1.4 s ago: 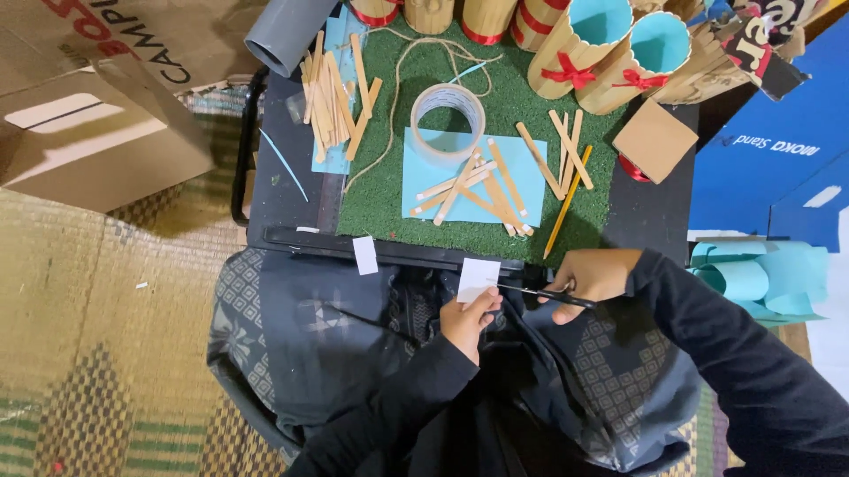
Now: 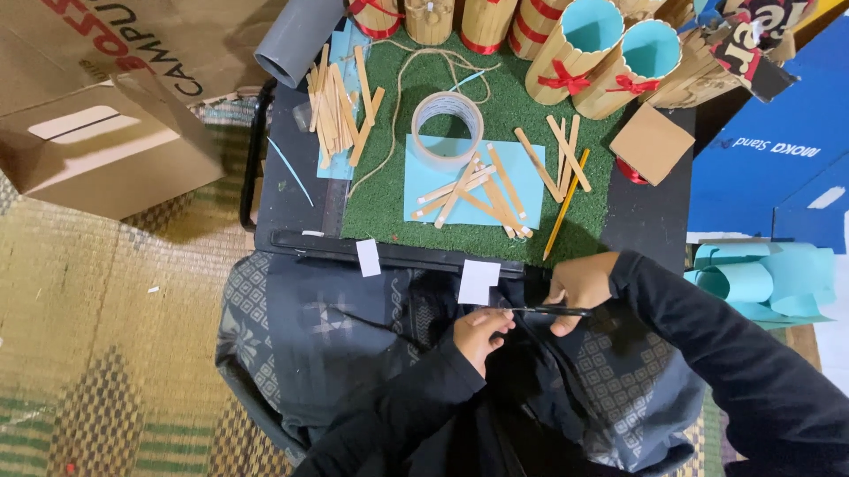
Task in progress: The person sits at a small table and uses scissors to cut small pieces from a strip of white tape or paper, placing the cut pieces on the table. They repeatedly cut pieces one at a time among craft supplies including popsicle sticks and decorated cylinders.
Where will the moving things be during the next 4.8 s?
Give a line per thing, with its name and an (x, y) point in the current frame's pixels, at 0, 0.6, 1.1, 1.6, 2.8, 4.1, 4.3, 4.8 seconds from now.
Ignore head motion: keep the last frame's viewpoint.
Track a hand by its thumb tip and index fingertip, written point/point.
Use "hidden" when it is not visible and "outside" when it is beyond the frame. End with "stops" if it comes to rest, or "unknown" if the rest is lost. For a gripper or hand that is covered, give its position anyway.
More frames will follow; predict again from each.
black-handled scissors: (550, 311) (544, 310) (517, 302) (494, 185) (484, 179) (530, 218) (536, 219) (567, 219)
bunch of tape-tipped popsicle sticks: (475, 193) (475, 193) (475, 193) (475, 193) (470, 188) (484, 185) (486, 188) (500, 194)
small white tape piece: (508, 313) (518, 324) (480, 300) hidden hidden hidden hidden hidden
left hand: (511, 314)/(508, 316) (514, 334)/(517, 327) (468, 304)/(476, 295) (457, 205)/(454, 200) (460, 204)/(453, 203) (469, 217)/(462, 204) (478, 215)/(462, 197) (485, 227)/(479, 197)
right hand: (561, 338)/(555, 315) (531, 329)/(530, 306) (500, 311)/(503, 285) (470, 196)/(484, 185) (467, 188)/(488, 180) (515, 236)/(538, 218) (516, 235)/(542, 213) (539, 230)/(558, 211)

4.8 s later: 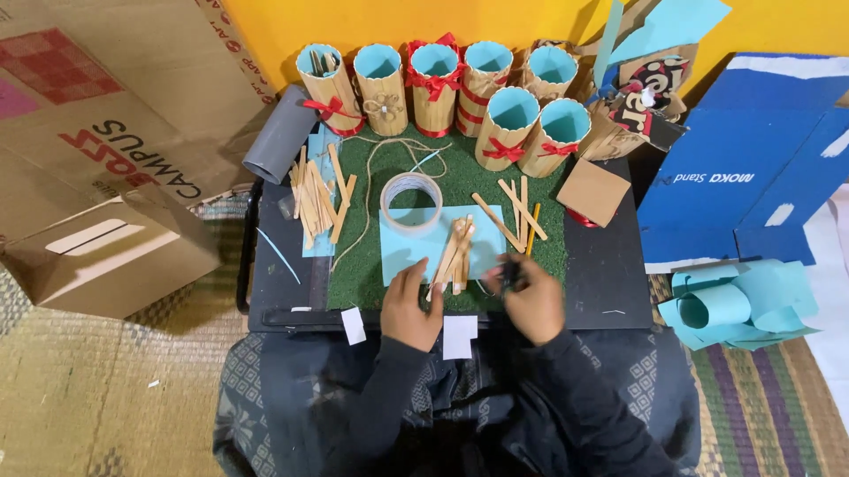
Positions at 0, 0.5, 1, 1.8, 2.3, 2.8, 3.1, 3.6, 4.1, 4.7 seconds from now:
black-handled scissors: (508, 269) (502, 244) (493, 276) (518, 345) (501, 339) (503, 338) (520, 353) (510, 353) (508, 348) (498, 295)
single wooden popsicle stick: (497, 223) (521, 222) (457, 261) (457, 277) stops
left hand: (437, 285)/(426, 259) (424, 351)/(425, 336) (461, 364)/(450, 352) (465, 342)/(466, 348) (467, 346)/(468, 348) (465, 343)/(469, 351) (482, 367)/(482, 370) (478, 373)/(480, 369) (474, 347)/(475, 352) (464, 298)/(465, 295)
right hand: (485, 282)/(500, 263) (514, 260)/(511, 234) (480, 289)/(496, 269) (525, 376)/(523, 356) (504, 366)/(502, 349) (512, 366)/(504, 348) (528, 382)/(520, 360) (499, 371)/(493, 340) (486, 365)/(493, 339) (483, 307)/(491, 285)

